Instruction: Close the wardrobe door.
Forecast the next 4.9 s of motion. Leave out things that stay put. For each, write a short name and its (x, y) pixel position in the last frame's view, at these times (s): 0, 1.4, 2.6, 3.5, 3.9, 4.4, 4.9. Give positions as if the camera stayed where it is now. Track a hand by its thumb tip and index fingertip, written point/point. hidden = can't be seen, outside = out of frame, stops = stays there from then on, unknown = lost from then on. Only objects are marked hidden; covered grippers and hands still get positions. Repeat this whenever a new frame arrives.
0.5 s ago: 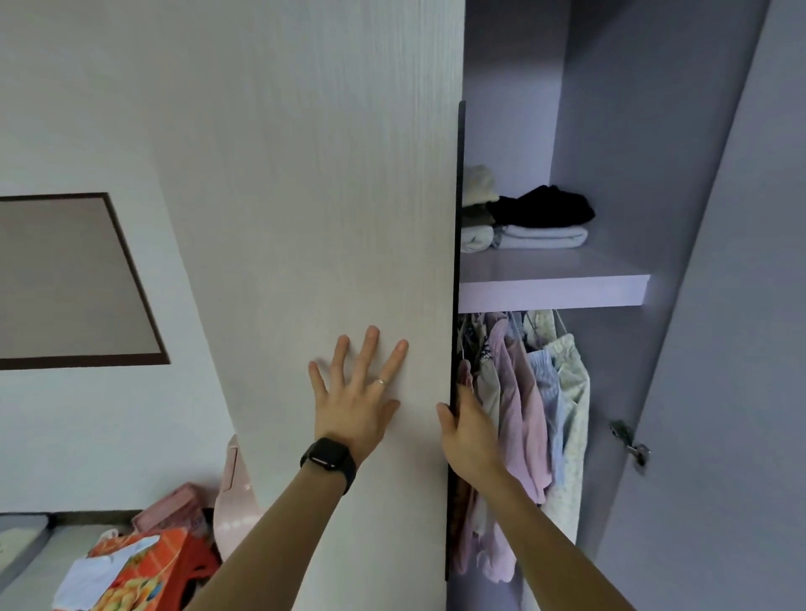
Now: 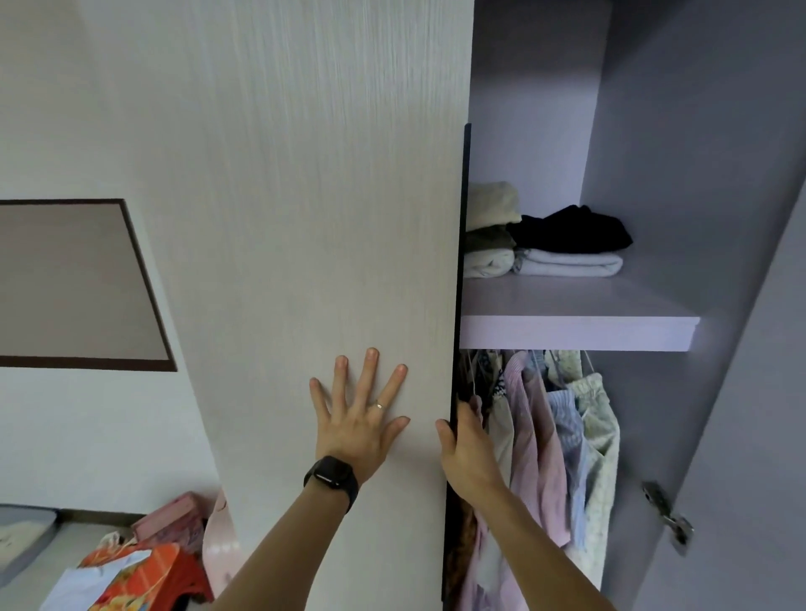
wood-grain wardrobe door with long black handle: (315, 302) (414, 469) (284, 331) (311, 296) stops
plain wardrobe door with lavender inner face: (762, 435) (762, 435) (646, 347) (626, 289) (621, 291) (619, 294) (621, 302)
left hand: (404, 414)/(392, 363) outside (460, 494)/(486, 456) (472, 421)/(453, 409) (476, 420)/(448, 415) (464, 414)/(443, 421) (416, 390)/(408, 354)
right hand: (442, 421)/(445, 398) outside (502, 484)/(542, 418) (469, 398)/(493, 350) (470, 397)/(493, 350) (473, 393)/(494, 347) (476, 394)/(494, 347)

